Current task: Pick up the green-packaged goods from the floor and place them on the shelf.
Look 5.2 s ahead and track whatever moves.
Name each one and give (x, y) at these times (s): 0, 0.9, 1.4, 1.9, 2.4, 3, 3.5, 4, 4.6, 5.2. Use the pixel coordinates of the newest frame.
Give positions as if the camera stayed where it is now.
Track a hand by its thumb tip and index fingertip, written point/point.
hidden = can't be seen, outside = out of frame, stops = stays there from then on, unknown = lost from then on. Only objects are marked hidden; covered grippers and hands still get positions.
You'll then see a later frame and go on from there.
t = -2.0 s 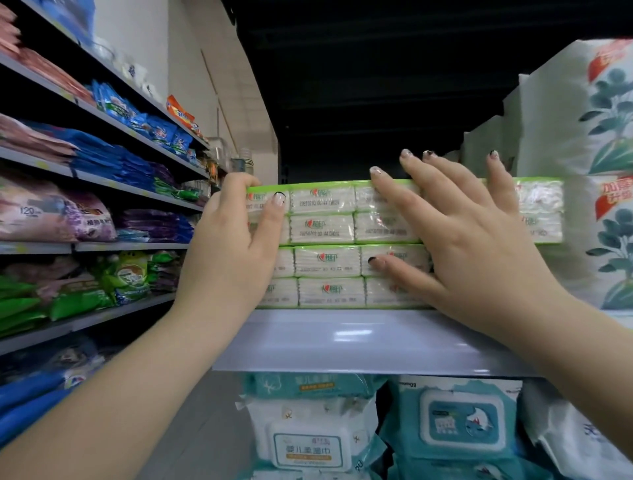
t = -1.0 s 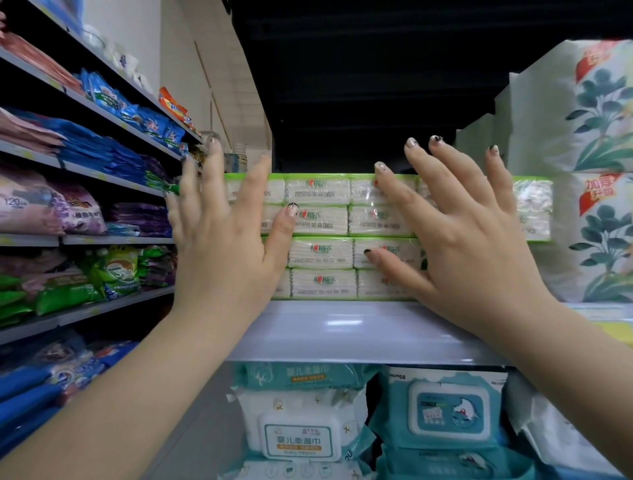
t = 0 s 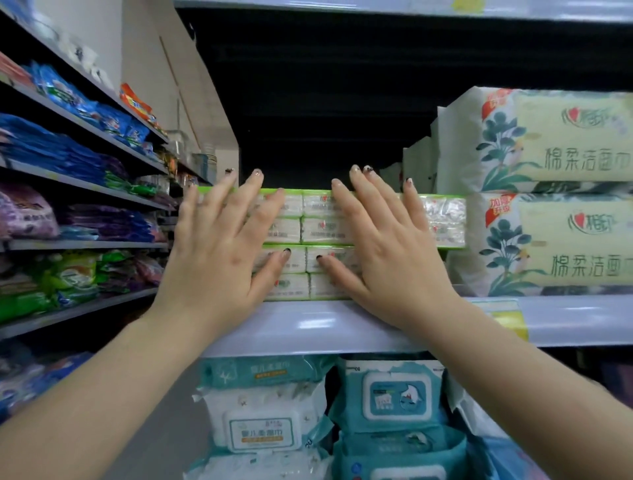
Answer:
long green multipack of pocket tissues: (328, 218) (356, 246) (366, 240) (353, 238) (299, 244) (273, 252) (266, 252) (255, 260) (276, 251) (275, 260)
left hand: (287, 243)/(276, 192) (299, 255)/(301, 201) (301, 260)/(301, 204) (301, 258)/(301, 207) (300, 257)/(294, 204) (296, 264)/(283, 215) (297, 265)/(287, 216) (267, 275)/(262, 222) (378, 248)/(368, 197) (465, 238)/(440, 187)
right hand: (319, 246)/(340, 183) (323, 226)/(335, 194) (321, 228)/(338, 196) (323, 232)/(340, 205) (340, 254)/(333, 199) (385, 264)/(365, 218) (386, 266)/(364, 220) (389, 269)/(365, 221) (387, 265)/(372, 217) (472, 254)/(466, 203)

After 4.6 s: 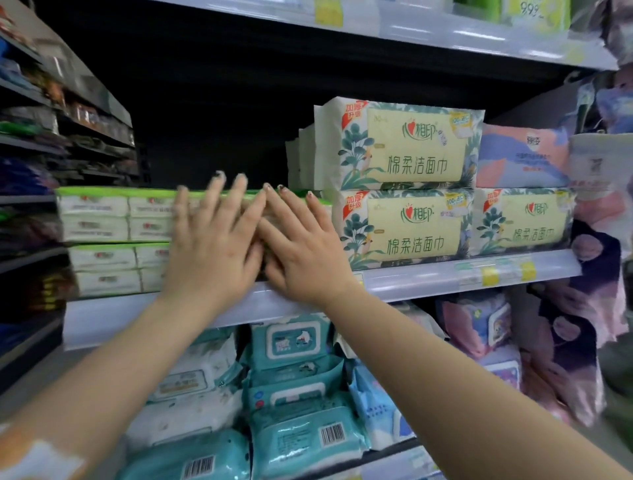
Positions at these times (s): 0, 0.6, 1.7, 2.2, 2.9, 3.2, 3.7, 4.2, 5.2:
left hand: (257, 238)/(251, 190) (320, 232)/(308, 186) (365, 229)/(336, 186) (527, 265)/(513, 222) (517, 210)/(472, 174) (517, 212)/(471, 176) (525, 215)/(476, 178) (517, 296)/(482, 245) (369, 215)/(359, 167)
right hand: (266, 250)/(257, 207) (326, 244)/(324, 202) (439, 204)/(472, 175) (552, 188)/(557, 174) (568, 182)/(554, 185) (582, 187)/(574, 185) (578, 184)/(562, 185) (565, 191)/(573, 183) (437, 184)/(468, 146)

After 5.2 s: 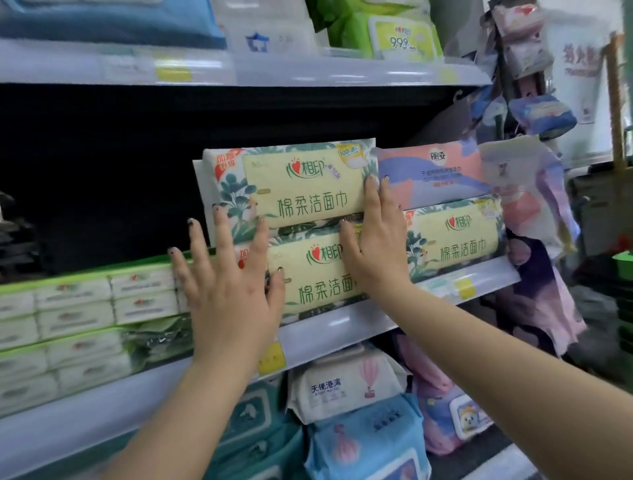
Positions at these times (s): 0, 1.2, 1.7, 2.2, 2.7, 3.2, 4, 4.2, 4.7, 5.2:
left hand: (273, 265)/(253, 216) (275, 282)/(249, 231) (274, 285)/(247, 235) stops
right hand: (343, 218)/(369, 174) (346, 230)/(374, 188) stops

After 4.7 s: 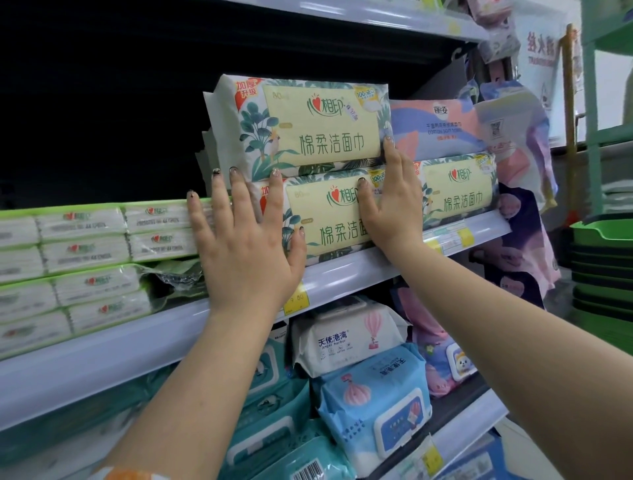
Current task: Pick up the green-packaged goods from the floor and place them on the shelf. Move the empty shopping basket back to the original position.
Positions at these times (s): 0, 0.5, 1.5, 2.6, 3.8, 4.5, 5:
left hand: (293, 225)/(262, 175) (293, 225)/(262, 175) (220, 319)/(201, 308) outside outside outside outside
right hand: (362, 175)/(385, 137) (363, 174)/(385, 136) (305, 243)/(291, 212) outside outside unknown

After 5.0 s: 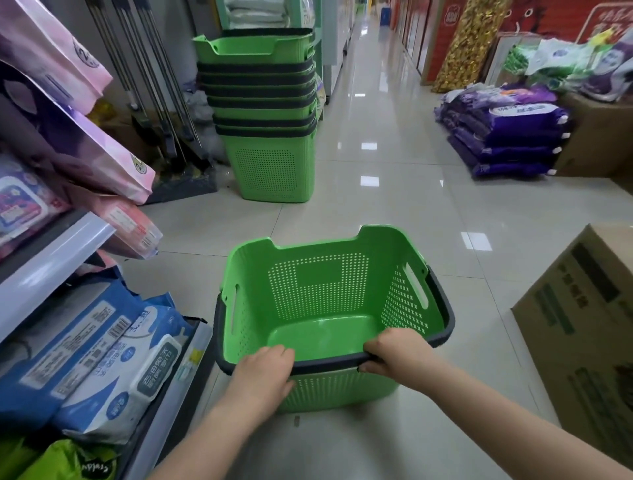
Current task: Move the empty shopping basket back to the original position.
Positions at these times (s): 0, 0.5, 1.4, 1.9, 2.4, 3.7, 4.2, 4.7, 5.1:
green plastic shopping basket: (331, 315) (331, 312) (330, 292) (545, 194) hidden outside outside outside outside
left hand: (299, 372)/(291, 360) (322, 359)/(283, 372) (299, 281)/(258, 298) (406, 105)/(287, 154) unknown
right hand: (355, 358)/(372, 349) (341, 355)/(376, 363) (342, 281)/(371, 283) (560, 105)/(632, 146) unknown

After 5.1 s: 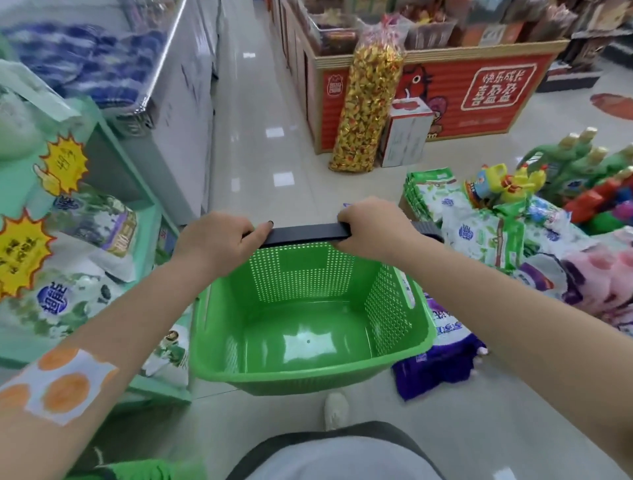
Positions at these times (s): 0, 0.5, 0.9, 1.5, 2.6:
green plastic shopping basket: (312, 312) (292, 190) (273, 166) (275, 195) (288, 212)
left hand: (273, 222)/(238, 251) (260, 139)/(241, 163) (255, 131)/(238, 150) (259, 185)/(248, 194) (276, 207)/(265, 215)
right hand: (331, 236)/(348, 233) (316, 152)/(337, 145) (300, 149)/(315, 146) (290, 188)/(302, 187) (302, 208)/(310, 208)

